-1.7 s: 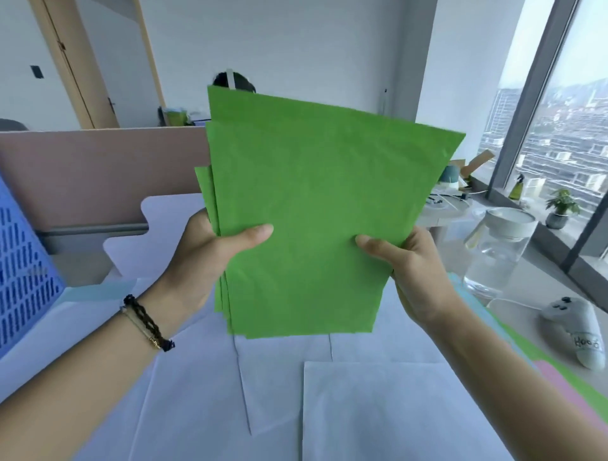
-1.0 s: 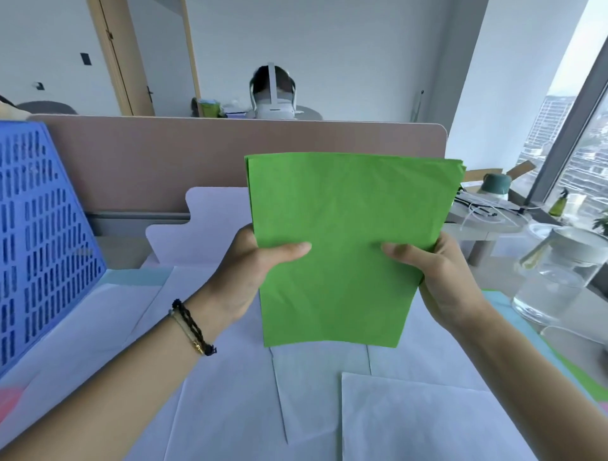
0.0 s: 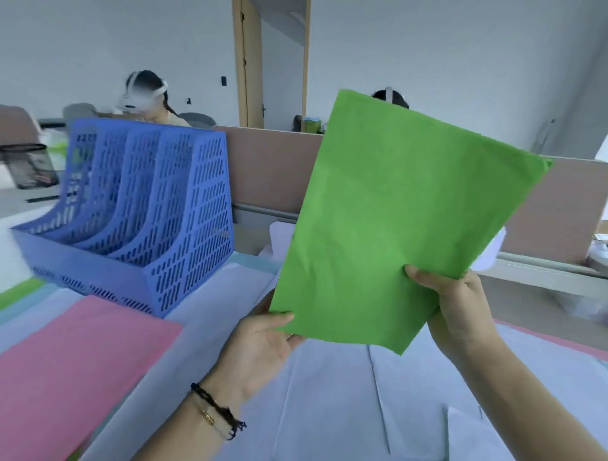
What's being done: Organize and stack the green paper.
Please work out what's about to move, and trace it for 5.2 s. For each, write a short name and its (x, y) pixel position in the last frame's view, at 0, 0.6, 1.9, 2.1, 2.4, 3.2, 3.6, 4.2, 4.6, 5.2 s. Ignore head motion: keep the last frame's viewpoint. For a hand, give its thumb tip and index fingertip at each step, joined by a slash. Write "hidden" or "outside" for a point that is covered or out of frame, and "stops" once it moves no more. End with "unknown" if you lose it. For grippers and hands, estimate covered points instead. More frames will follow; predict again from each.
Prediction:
green paper stack: (389, 223) (158, 223) outside outside outside outside outside outside outside outside
light blue paper stack: (27, 304) (27, 304) (27, 304) outside outside outside outside outside outside outside
white paper stack: (36, 320) (36, 320) (36, 320) (36, 320) (36, 320) outside outside outside outside outside
pink paper stack: (76, 371) (76, 371) (76, 371) (76, 371) (76, 371) (2, 399) outside outside outside outside
left hand: (301, 320)/(311, 286) outside outside outside outside outside outside outside outside outside
right hand: (405, 274)/(409, 249) (136, 274)/(127, 238) outside outside outside outside outside outside outside outside

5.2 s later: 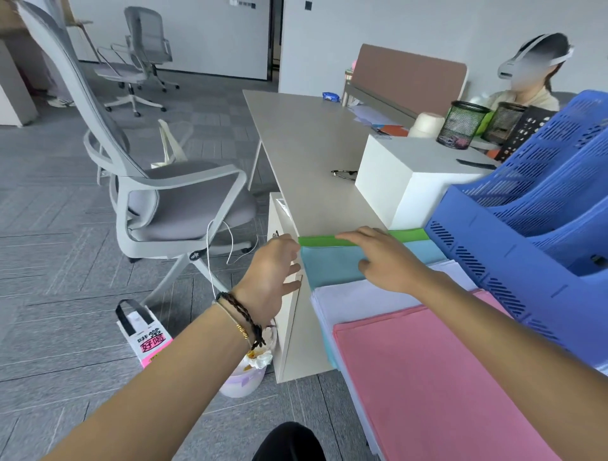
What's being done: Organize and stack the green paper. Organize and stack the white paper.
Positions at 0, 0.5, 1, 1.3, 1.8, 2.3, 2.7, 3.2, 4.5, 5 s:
left hand: (310, 244)/(306, 243) (412, 274)/(412, 255) outside outside outside outside outside unknown
right hand: (367, 260)/(339, 233) (451, 288)/(413, 252) outside outside unknown

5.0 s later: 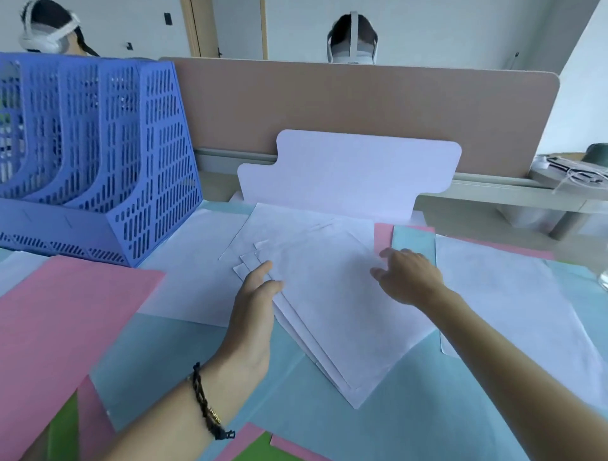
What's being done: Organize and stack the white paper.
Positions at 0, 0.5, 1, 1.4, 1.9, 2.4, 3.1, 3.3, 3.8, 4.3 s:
white paper sheets: (337, 309) (332, 294) (327, 310) (335, 327) (340, 331) (359, 291) (382, 303) (383, 294) (392, 311) (368, 301)
white paper sheet: (518, 309) (518, 309) (502, 303) (492, 293) hidden hidden hidden hidden hidden hidden
white paper sheet: (195, 266) (195, 266) (195, 266) (195, 266) (195, 266) (195, 266) (197, 247) (214, 238) (306, 266) (351, 272)
left hand: (285, 283)/(277, 256) (292, 281)/(293, 266) (300, 279)/(312, 262) (302, 291)/(314, 284) (302, 254)/(301, 269) (290, 257)/(307, 247) (233, 275)/(225, 268) (216, 254)/(212, 263) (356, 279)/(341, 281) (406, 337)/(412, 293)
right hand: (375, 266)/(384, 256) (381, 273)/(375, 255) (457, 328)/(468, 290) (464, 257)/(474, 264) (328, 276)/(328, 287) (379, 271)/(374, 263) (403, 288)/(394, 285) (404, 285)/(396, 281) (394, 280)/(383, 281) (391, 293)/(384, 294)

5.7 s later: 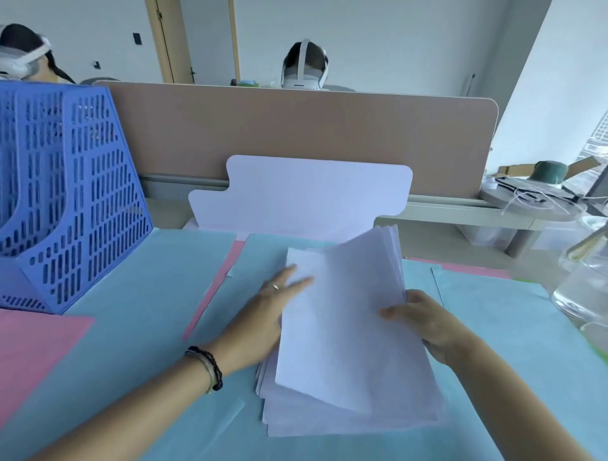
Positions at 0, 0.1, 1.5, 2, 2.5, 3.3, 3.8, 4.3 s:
pink paper stack: (33, 352) (33, 352) (33, 352) (33, 352) (33, 352) (33, 352) outside outside
white paper sheets: (351, 337) (347, 326) (359, 247) (313, 182) (109, 189) outside outside outside
left hand: (264, 312)/(316, 278) (268, 289)/(278, 252) (309, 271)/(320, 254) (211, 272)/(224, 247) outside unknown
right hand: (378, 318)/(369, 313) (376, 306)/(369, 307) (384, 266)/(380, 251) (309, 216)/(309, 200) (64, 247)/(58, 220) outside outside outside

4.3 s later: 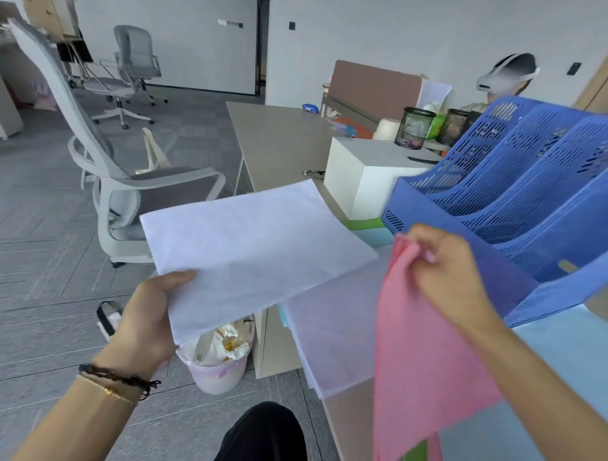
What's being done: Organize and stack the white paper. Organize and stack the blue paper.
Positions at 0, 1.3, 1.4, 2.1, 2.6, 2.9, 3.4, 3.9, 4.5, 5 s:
pink paper stack: (423, 356) (397, 358) (395, 355) stops
white paper sheets: (252, 252) (303, 272) (303, 272) (331, 261) stops
left hand: (198, 276)/(212, 264) (311, 312)/(312, 308) (311, 311)/(310, 309) (250, 280)/(255, 264) (516, 398)/(528, 373) outside outside outside outside/(606, 374) outside
right hand: (409, 261)/(406, 265) (359, 290)/(340, 286) (356, 293)/(336, 286) (367, 294)/(332, 274) outside/(554, 400) outside outside outside outside outside

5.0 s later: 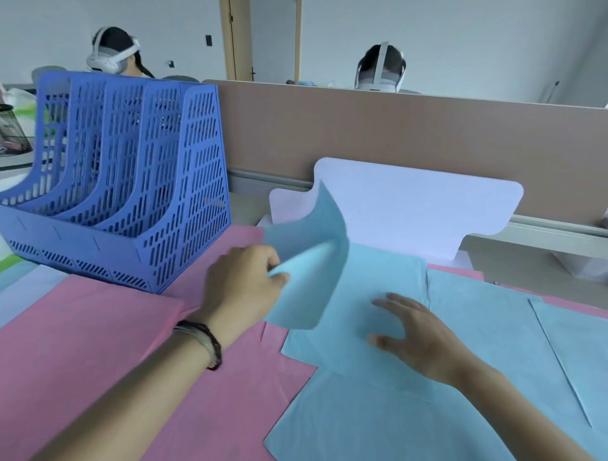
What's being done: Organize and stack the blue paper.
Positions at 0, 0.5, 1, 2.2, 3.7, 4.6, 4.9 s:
light blue paper sheets: (366, 314) (371, 311) (362, 311) (324, 269) (478, 374) (502, 372) (524, 388)
light blue paper sheet: (578, 352) (578, 352) (578, 352) (578, 352) (578, 352) outside outside
left hand: (285, 270)/(271, 274) (333, 294)/(315, 280) (339, 276)/(328, 277) (294, 268)/(298, 255) (430, 342)/(432, 316) (447, 342)/(433, 290) (461, 342)/(464, 314)
right hand: (370, 332)/(373, 295) (416, 325)/(410, 307) (420, 332)/(413, 311) (427, 368)/(428, 333) outside outside outside

